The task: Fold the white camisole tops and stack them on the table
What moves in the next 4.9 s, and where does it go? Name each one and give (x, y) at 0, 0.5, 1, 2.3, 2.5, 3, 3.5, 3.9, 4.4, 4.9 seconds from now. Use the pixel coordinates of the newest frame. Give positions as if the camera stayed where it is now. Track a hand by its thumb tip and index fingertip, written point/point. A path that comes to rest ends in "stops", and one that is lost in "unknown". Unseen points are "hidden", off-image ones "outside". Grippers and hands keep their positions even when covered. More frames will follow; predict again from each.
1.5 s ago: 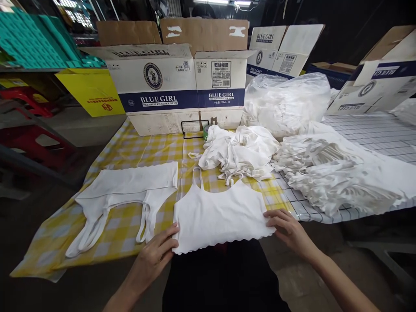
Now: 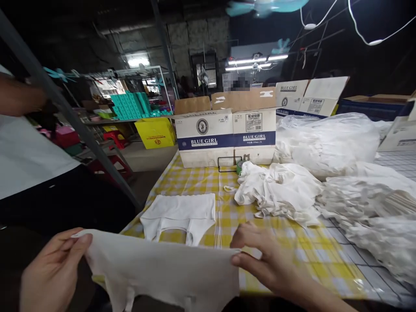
white camisole top: (162, 273) (174, 221) (183, 211) (176, 210) stops
white camisole top: hidden hidden hidden (289, 190) (299, 194) (286, 224) (341, 241) (273, 239) (270, 234) (281, 243)
right hand: (232, 258)/(235, 261) (207, 201)/(211, 207) (212, 194)/(213, 198) (300, 174)/(299, 182) (304, 169)/(303, 177) (295, 217)/(295, 212) unknown

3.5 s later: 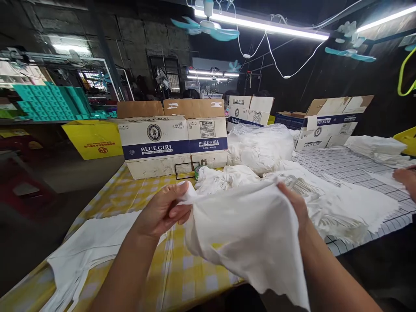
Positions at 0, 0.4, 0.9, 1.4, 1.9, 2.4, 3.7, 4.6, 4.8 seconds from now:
white camisole top: (247, 232) (220, 242) (219, 237) (226, 243) (224, 245) (227, 250) (236, 243) (226, 250) (221, 252)
left hand: (188, 184)/(179, 203) (190, 223)/(190, 220) (202, 253)/(201, 246) (205, 230)/(211, 225) (201, 234)/(207, 232) unknown

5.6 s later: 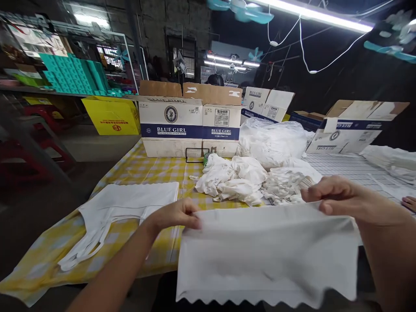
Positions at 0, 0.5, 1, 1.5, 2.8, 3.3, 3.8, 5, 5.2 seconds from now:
white camisole top: (266, 253) (232, 216) (218, 217) (225, 218) (256, 228) (288, 262) (223, 227) (218, 220) (218, 220)
left hand: (203, 227)/(196, 232) (190, 192)/(191, 199) (216, 196)/(218, 197) (218, 215)/(221, 211) unknown
right hand: (320, 207)/(327, 216) (269, 188)/(270, 192) (238, 213)/(229, 226) (245, 192)/(258, 207) (332, 201)/(338, 210) outside/(402, 269) (254, 209)/(248, 206) (243, 219)/(238, 206) (254, 218)/(249, 206)

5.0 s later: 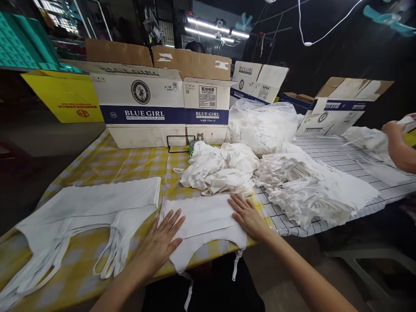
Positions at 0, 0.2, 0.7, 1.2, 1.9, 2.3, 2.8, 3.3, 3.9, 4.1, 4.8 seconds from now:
white camisole top: (205, 225) (205, 225) (205, 225) (205, 225) (213, 219) (213, 218) (213, 219) (203, 221) stops
left hand: (179, 239)/(185, 220) (171, 245)/(177, 224) (194, 246)/(199, 226) (187, 229)/(183, 210) (212, 228)/(214, 208) unknown
right hand: (234, 215)/(229, 201) (246, 212)/(241, 200) (239, 211)/(234, 198) (243, 194)/(238, 190) (238, 190)/(235, 190) (237, 190)/(235, 190) (240, 184)/(239, 187) (244, 183)/(240, 182) (272, 229)/(267, 224) (250, 255)/(247, 248) (285, 305)/outside

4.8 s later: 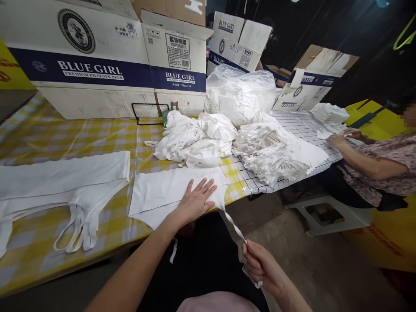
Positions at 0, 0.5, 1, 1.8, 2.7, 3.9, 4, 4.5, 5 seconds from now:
right hand: (249, 240)/(245, 251) (243, 239)/(243, 235) (223, 211)/(223, 205) unknown

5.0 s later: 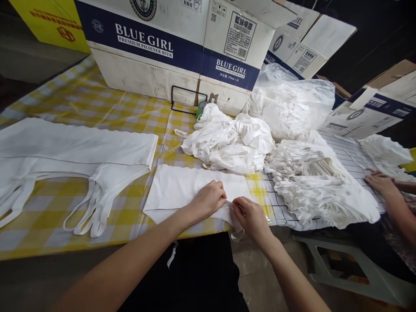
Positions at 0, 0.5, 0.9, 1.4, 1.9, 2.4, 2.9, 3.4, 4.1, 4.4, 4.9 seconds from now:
white camisole top: (194, 193) (193, 193) (193, 193) (197, 194) (203, 202) (195, 207) (171, 259) (179, 235) (181, 220) (185, 211) (192, 204)
left hand: (226, 200)/(226, 203) (226, 199)/(225, 204) (224, 199)/(225, 203) (221, 216)/(229, 210) (174, 210)/(187, 195) (154, 237)/(175, 225) (155, 238)/(174, 227) (157, 241)/(175, 228) (190, 255)/(189, 269) (179, 241)/(169, 262) (178, 214)/(184, 210)
right hand: (236, 205)/(233, 209) (234, 201)/(232, 207) (231, 200)/(230, 203) (255, 254)/(251, 247) (200, 253)/(200, 241) (199, 305)/(191, 304) unknown

